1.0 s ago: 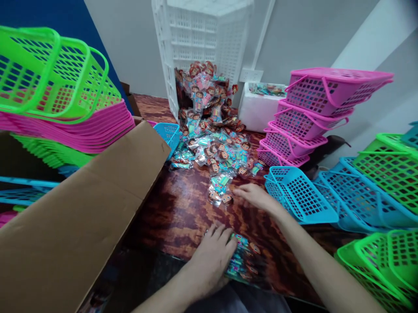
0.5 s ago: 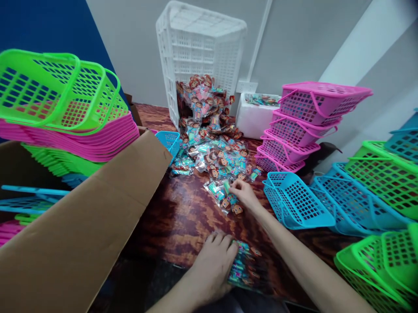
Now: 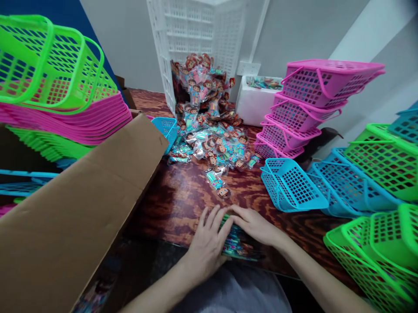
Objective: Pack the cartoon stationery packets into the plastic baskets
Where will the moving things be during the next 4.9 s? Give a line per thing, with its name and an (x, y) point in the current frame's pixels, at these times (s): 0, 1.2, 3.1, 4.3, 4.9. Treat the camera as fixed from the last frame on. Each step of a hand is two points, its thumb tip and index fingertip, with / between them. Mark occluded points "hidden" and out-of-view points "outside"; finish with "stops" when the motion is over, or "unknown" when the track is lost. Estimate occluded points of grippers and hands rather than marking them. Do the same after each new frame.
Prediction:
stack of cartoon stationery packets: (239, 243) (220, 231) (288, 178) (285, 193) (287, 203)
blue plastic basket: (293, 185) (293, 185) (302, 188) (299, 197) (300, 201)
left hand: (227, 254)/(233, 218) (202, 223)/(206, 208) (285, 188)/(273, 171) (282, 203)/(269, 181) (283, 208)/(271, 186)
right hand: (230, 217)/(225, 220) (230, 263)/(222, 210) (283, 180)/(292, 169) (282, 188)/(283, 179) (276, 196)/(278, 197)

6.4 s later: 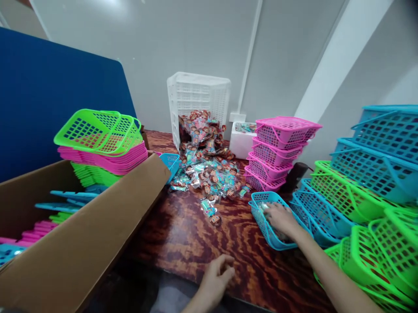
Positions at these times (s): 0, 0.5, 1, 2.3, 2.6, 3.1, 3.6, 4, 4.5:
bundle of cartoon stationery packets: hidden hidden hidden (240, 239) (242, 239) (232, 229) (212, 262) (215, 265) (218, 273)
cartoon packet with green pens: hidden hidden hidden (212, 217) (185, 219) (206, 251) hidden hidden hidden
right hand: (268, 214)/(261, 212) (218, 187)/(214, 171) (208, 220)/(204, 201) (236, 234)/(239, 233) (237, 232)/(241, 233) (228, 227)/(231, 225) (221, 270)/(216, 256) (229, 284)/(216, 256) (229, 286)/(218, 258)

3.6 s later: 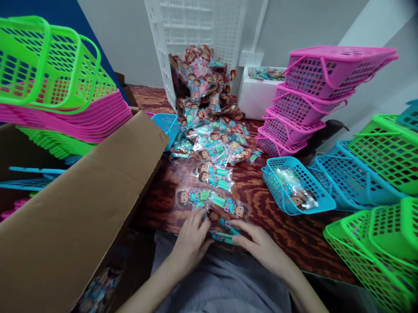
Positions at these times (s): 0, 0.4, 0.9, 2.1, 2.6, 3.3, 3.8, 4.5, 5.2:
bundle of cartoon stationery packets: (223, 230) (227, 233) (230, 239) (235, 246) (235, 243) (227, 216) (246, 212) (230, 226) (232, 228)
cartoon packet with green pens: (228, 205) (228, 205) (228, 205) (223, 203) (238, 208) (228, 208) hidden hidden hidden
left hand: (206, 235)/(212, 225) (211, 237)/(216, 213) (216, 247)/(207, 217) (227, 242)/(228, 241) (227, 241)/(226, 240) (224, 214)/(224, 212) (207, 230)/(213, 219) (218, 238)/(215, 208) (217, 237)/(222, 231)
right hand: (234, 237)/(227, 223) (241, 247)/(226, 223) (240, 248)/(229, 226) (226, 208)/(222, 199) (236, 209)/(241, 205) (239, 210)/(234, 205) (251, 221)/(243, 207) (250, 236)/(235, 214) (249, 234)/(237, 211)

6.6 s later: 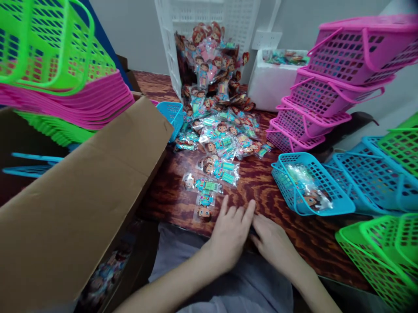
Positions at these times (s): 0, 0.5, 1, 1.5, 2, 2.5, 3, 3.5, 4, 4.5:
bundle of cartoon stationery packets: (248, 230) (248, 241) (249, 242) (247, 243) (227, 228) (227, 229) (200, 201) (205, 205) (206, 207) (218, 207)
cartoon boy stationery packet: (203, 185) (191, 186) (183, 206) (191, 201) (209, 169) (208, 167) (216, 168) (226, 188) (230, 200) (239, 200)
cartoon character stationery packet: (205, 203) (205, 203) (205, 203) (203, 207) (213, 177) hidden hidden hidden hidden hidden
left hand: (240, 229)/(249, 205) (240, 241)/(240, 239) (239, 241)/(240, 239) (237, 241)/(239, 240) (216, 230)/(219, 230) (218, 229)/(220, 230) (204, 208)/(205, 202) (201, 209)/(205, 203) (204, 211)/(211, 202) unknown
right hand: (254, 235)/(241, 220) (209, 188)/(207, 183) (203, 194)/(194, 193) (216, 202)/(211, 197) (224, 182)/(219, 177) (222, 178)/(216, 167) (229, 176)/(226, 168) (228, 190)/(230, 182) (230, 216)/(239, 182) (230, 219)/(236, 187)

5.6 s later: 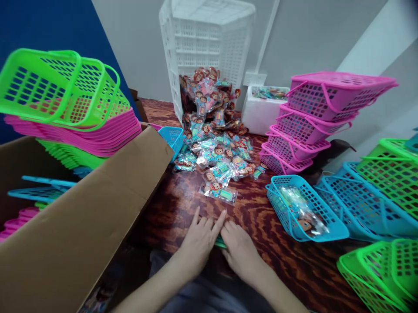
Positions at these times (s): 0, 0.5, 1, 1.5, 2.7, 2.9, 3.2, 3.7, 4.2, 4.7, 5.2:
bundle of cartoon stationery packets: (219, 241) (224, 232) (225, 233) (224, 239) (223, 240) (224, 241) (224, 244) (224, 248) (228, 241) stops
red-haired cartoon girl packet: (221, 193) (221, 193) (221, 193) (221, 193) (221, 193) (218, 192) (215, 199) (220, 226) hidden hidden hidden
cartoon boy stationery packet: hidden (217, 166) (230, 179) (223, 210) hidden hidden hidden hidden hidden hidden hidden
small bunch of cartoon packets: hidden hidden hidden hidden hidden hidden hidden hidden (221, 168) (227, 177) (211, 187)
left hand: (208, 240)/(224, 214) (217, 235)/(218, 227) (215, 233)/(218, 230) (212, 235)/(219, 229) (211, 247)/(221, 234) (211, 247)/(222, 231) (209, 249)/(220, 234) (216, 245)/(223, 232) (217, 237)/(228, 222) (218, 250)/(224, 232) (217, 251)/(223, 232)
right hand: (228, 248)/(213, 230) (223, 171)/(214, 164) (232, 187)/(231, 183) (227, 219)/(220, 201) (235, 193)/(233, 190) (225, 199)/(224, 194) (224, 209)/(220, 196) (223, 227)/(219, 225) (221, 169)/(227, 162) (227, 180)/(224, 178) (217, 188)/(212, 184)

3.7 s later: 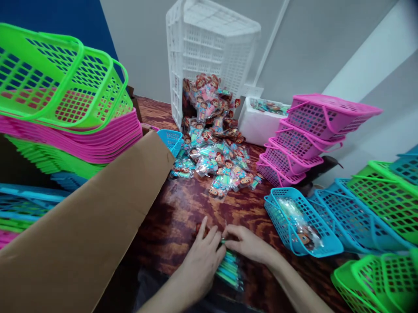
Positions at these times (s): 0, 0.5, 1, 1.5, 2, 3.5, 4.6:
bundle of cartoon stationery packets: (227, 268) (230, 258) (232, 260) (231, 262) (231, 261) (226, 261) (224, 256)
small bunch of cartoon packets: hidden (220, 178) (228, 187) (211, 197) (214, 209) (223, 227) hidden
left hand: (219, 264)/(226, 249) (219, 254)/(230, 237) (220, 270)/(225, 248) (219, 271)/(225, 248) (217, 269)/(225, 251) (216, 259)/(221, 247) (211, 264)/(218, 233)
right hand: (226, 243)/(221, 240) (221, 178)/(227, 171) (228, 191)/(224, 188) (217, 199)/(212, 194) (216, 214)/(217, 210) (236, 236)/(223, 228) (231, 175)/(241, 167)

